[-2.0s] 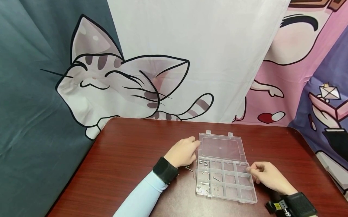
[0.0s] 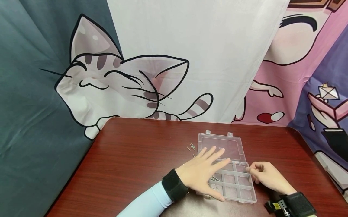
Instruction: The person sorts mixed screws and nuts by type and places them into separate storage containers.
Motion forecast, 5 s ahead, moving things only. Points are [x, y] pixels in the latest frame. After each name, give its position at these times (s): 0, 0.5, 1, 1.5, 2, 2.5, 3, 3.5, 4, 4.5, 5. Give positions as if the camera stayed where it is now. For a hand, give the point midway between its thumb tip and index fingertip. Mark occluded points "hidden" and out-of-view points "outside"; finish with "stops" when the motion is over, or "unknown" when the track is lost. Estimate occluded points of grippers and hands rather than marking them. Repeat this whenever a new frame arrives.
long silver bolt: [187, 167] [187, 167] [187, 167] [186, 166] [186, 166] [189, 161] [208, 158] [218, 160] hidden hidden hidden
left hand: [222, 177] [194, 162] [182, 165] [179, 165] [179, 165] [182, 159] [199, 159] [209, 161] [222, 166] [218, 166] [195, 163]

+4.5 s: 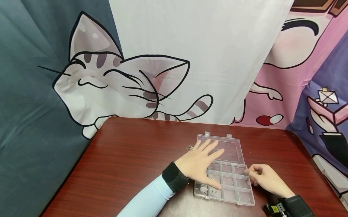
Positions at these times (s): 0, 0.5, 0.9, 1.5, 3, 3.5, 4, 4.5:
long silver bolt: [188, 171] [188, 171] [188, 171] [187, 173] [219, 163] [218, 163] [215, 168] [215, 168]
left hand: [218, 168] [195, 165] [182, 170] [180, 171] [210, 162] [214, 164] [213, 161] [189, 147]

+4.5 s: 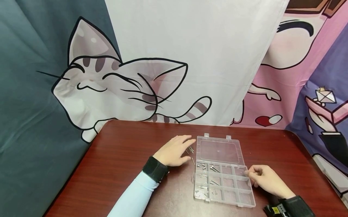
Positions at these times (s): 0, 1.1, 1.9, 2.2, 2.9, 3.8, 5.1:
short thin silver screw: [187, 151] [188, 151] [198, 154] [211, 163] [220, 175] [232, 178] [229, 179]
left hand: [189, 149] [180, 155] [190, 155] [204, 163] [215, 175] [224, 179] [189, 158]

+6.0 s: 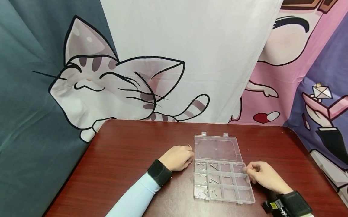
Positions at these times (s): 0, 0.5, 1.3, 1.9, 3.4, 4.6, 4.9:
slender silver screw: [191, 161] [189, 156] [202, 157] [216, 170] [216, 179] stops
left hand: [184, 161] [181, 156] [196, 158] [211, 169] [208, 159] [185, 152] [184, 153]

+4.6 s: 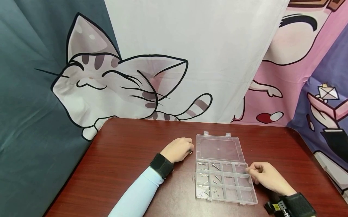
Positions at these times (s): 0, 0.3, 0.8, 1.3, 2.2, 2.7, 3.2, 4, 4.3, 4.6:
medium silver screw: [190, 150] [190, 151] [191, 149] [212, 163] [220, 178] [217, 179] stops
left hand: [187, 152] [185, 153] [186, 151] [206, 163] [215, 175] [219, 177] [189, 149] [172, 147] [171, 148] [173, 146]

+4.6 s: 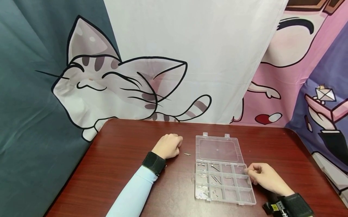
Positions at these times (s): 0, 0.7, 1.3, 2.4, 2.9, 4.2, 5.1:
small silver screw: [180, 145] [215, 161] [238, 177] hidden hidden hidden hidden
short silver screw: [187, 154] [187, 154] [187, 154] hidden hidden hidden [234, 174]
left hand: [172, 146] [205, 163] [229, 178] [210, 154] [186, 152] unknown

